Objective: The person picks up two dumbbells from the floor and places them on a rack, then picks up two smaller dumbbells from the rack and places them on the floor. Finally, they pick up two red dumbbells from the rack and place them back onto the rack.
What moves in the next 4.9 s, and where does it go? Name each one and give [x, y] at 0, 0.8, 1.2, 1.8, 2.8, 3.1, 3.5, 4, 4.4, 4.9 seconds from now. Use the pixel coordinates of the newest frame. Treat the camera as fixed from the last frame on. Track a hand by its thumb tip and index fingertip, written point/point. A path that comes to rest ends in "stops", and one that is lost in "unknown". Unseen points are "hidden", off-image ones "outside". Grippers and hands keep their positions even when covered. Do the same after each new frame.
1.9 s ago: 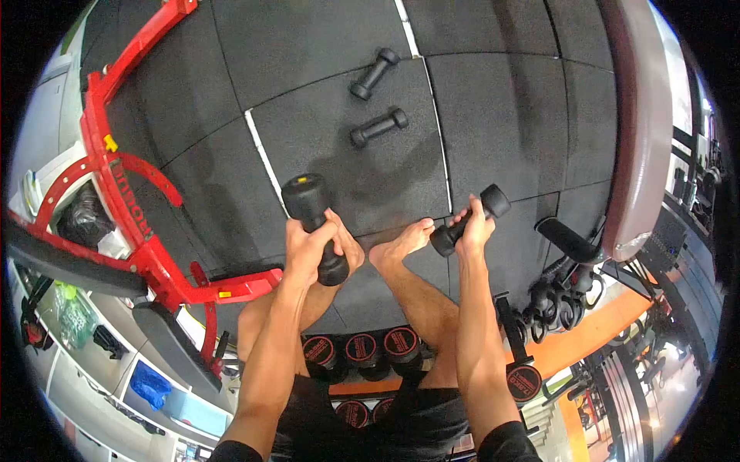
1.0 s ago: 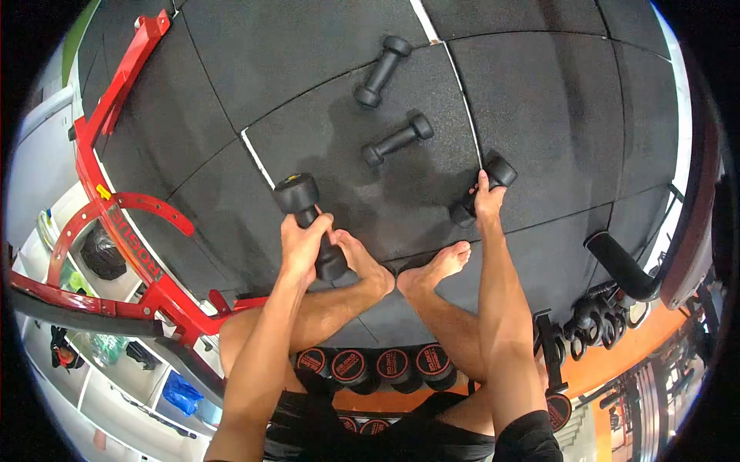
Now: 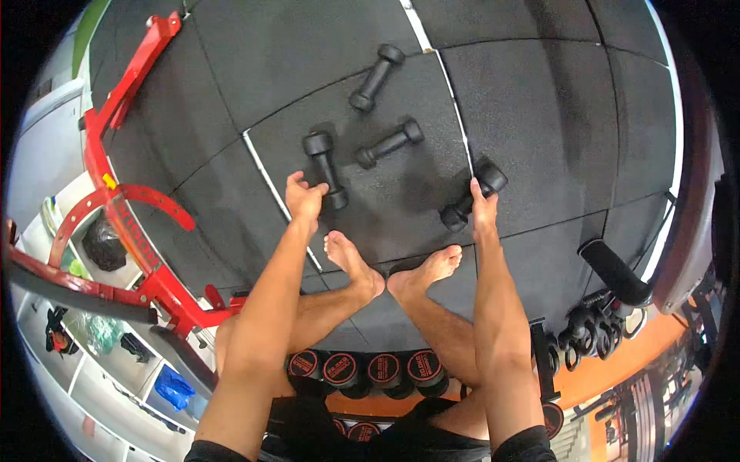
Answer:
left hand: [325, 185]/[301, 174] outside unknown
right hand: [473, 180]/[484, 187] outside unknown

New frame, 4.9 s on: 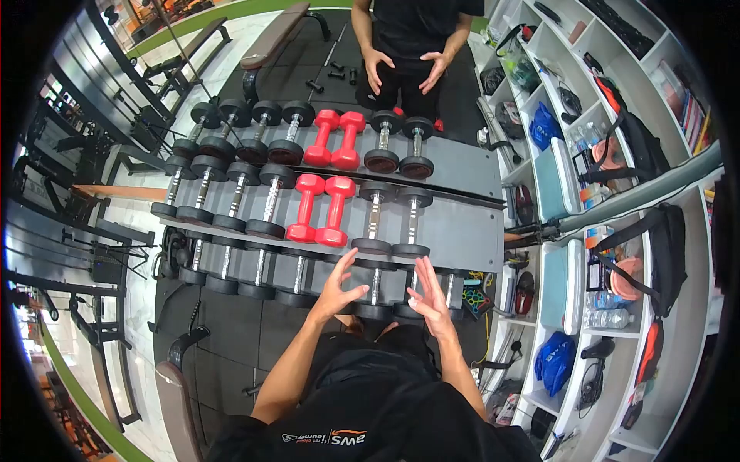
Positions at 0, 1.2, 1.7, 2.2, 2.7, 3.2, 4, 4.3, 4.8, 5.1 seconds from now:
left hand: [367, 290]/[355, 250] [393, 238]/[381, 200] [389, 223]/[369, 203] [389, 208]/[382, 211] [387, 210]/[382, 212] [390, 207]/[383, 210] [386, 213]/[381, 217] stops
right hand: [412, 304]/[427, 259] [392, 232]/[416, 196] [387, 216]/[421, 204] [392, 222]/[422, 205] [402, 209]/[401, 218] [402, 212]/[403, 221] stops

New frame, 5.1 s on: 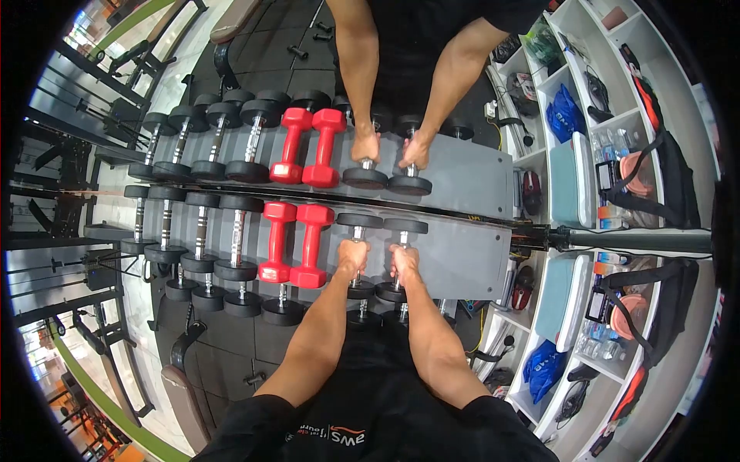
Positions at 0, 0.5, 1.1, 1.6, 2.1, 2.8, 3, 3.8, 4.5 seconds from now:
black and orange dumbbell with chrome handle: [356, 255] [356, 256] [357, 256] [351, 260] [310, 318] [261, 377] [258, 387] [329, 454] outside
black and orange dumbbell with chrome handle: [400, 261] [400, 261] [400, 261] [400, 259] [399, 260] [379, 309] [374, 341] [413, 434] outside
left hand: [368, 248]/[366, 252] [368, 247]/[366, 251] [370, 247]/[365, 252] [366, 247]/[356, 254] [327, 304]/[315, 315] [271, 366]/[262, 376] [267, 379]/[258, 387] [337, 446]/[329, 454] outside
right hand: [390, 247]/[392, 255] [392, 247]/[393, 256] [393, 247]/[393, 256] [393, 246]/[393, 253] [392, 250]/[392, 254] [362, 299]/[375, 304] [354, 332]/[368, 338] [392, 434]/[416, 433] outside

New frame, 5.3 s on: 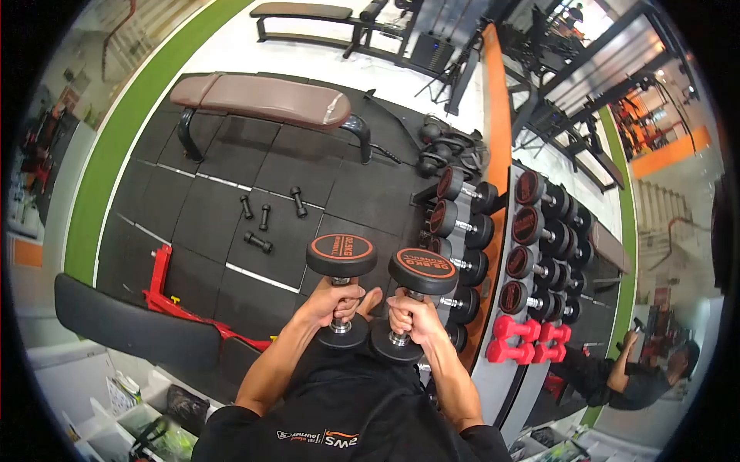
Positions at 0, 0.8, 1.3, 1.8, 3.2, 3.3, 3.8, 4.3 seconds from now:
black and orange dumbbell with chrome handle: [341, 295] [291, 253] [207, 231] [195, 215] [222, 230] [221, 231] [221, 228] [226, 217]
black and orange dumbbell with chrome handle: [410, 306] [377, 224] [284, 187] [274, 164] [281, 214] [282, 216] stops
left hand: [364, 292]/[347, 293] [305, 240]/[293, 251] [216, 217]/[208, 226] [201, 204]/[193, 215] [227, 224]/[223, 227] [226, 225]/[222, 227] [227, 225]/[223, 227] [230, 215]/[228, 215]
right hand: [390, 299]/[408, 308] [359, 219]/[378, 221] [269, 183]/[282, 185] [261, 163]/[271, 162] [276, 213]/[276, 213] [277, 214]/[278, 215] [282, 216]/[285, 221] [281, 215]/[283, 219]

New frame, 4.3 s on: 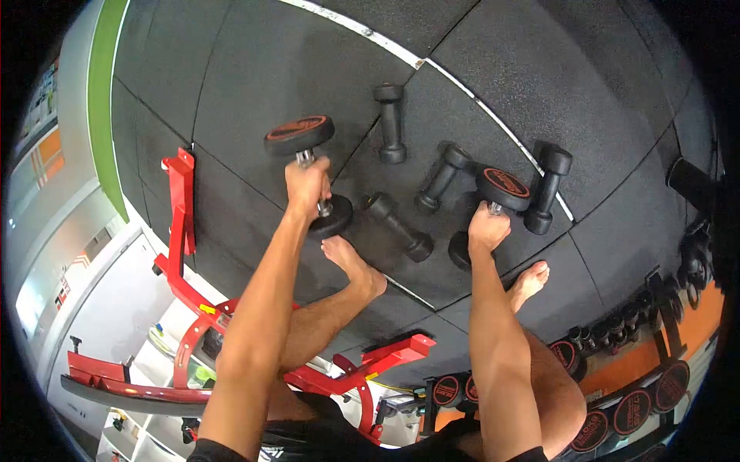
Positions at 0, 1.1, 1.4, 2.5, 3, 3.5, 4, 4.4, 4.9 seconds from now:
black and orange dumbbell with chrome handle: [311, 178] [324, 152] [320, 160] [320, 160] [320, 160] hidden hidden hidden hidden
left hand: [328, 161]/[322, 172] [338, 145]/[314, 145] [327, 263]/[290, 227] unknown
right hand: [488, 204]/[488, 213] [484, 204]/[486, 214] [484, 237]/[514, 228] unknown

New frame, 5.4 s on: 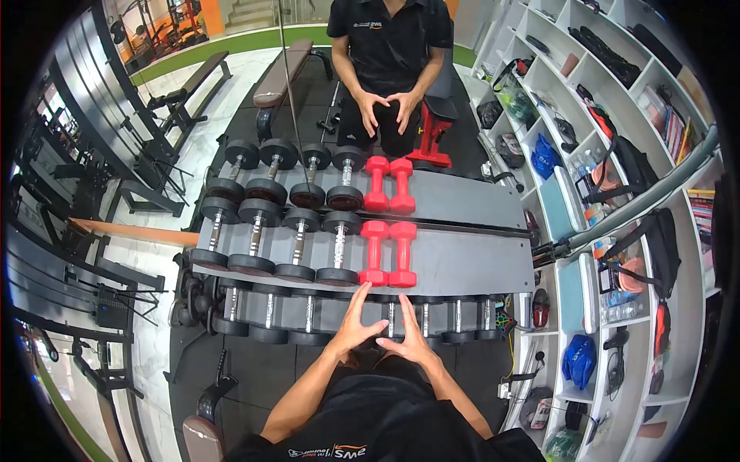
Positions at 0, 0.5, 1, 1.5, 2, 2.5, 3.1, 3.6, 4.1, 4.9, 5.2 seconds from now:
left hand: [387, 324]/[369, 284] [391, 304]/[372, 265] [394, 293]/[383, 251] [388, 294]/[390, 262] [388, 294]/[388, 264] [388, 292]/[389, 262] [381, 252]/[366, 246] [387, 243]/[382, 248] stops
right hand: [379, 343]/[404, 295] [390, 312]/[409, 267] [393, 291]/[409, 251] [388, 272]/[407, 240] [385, 252]/[413, 242] [393, 245]/[395, 248] stops

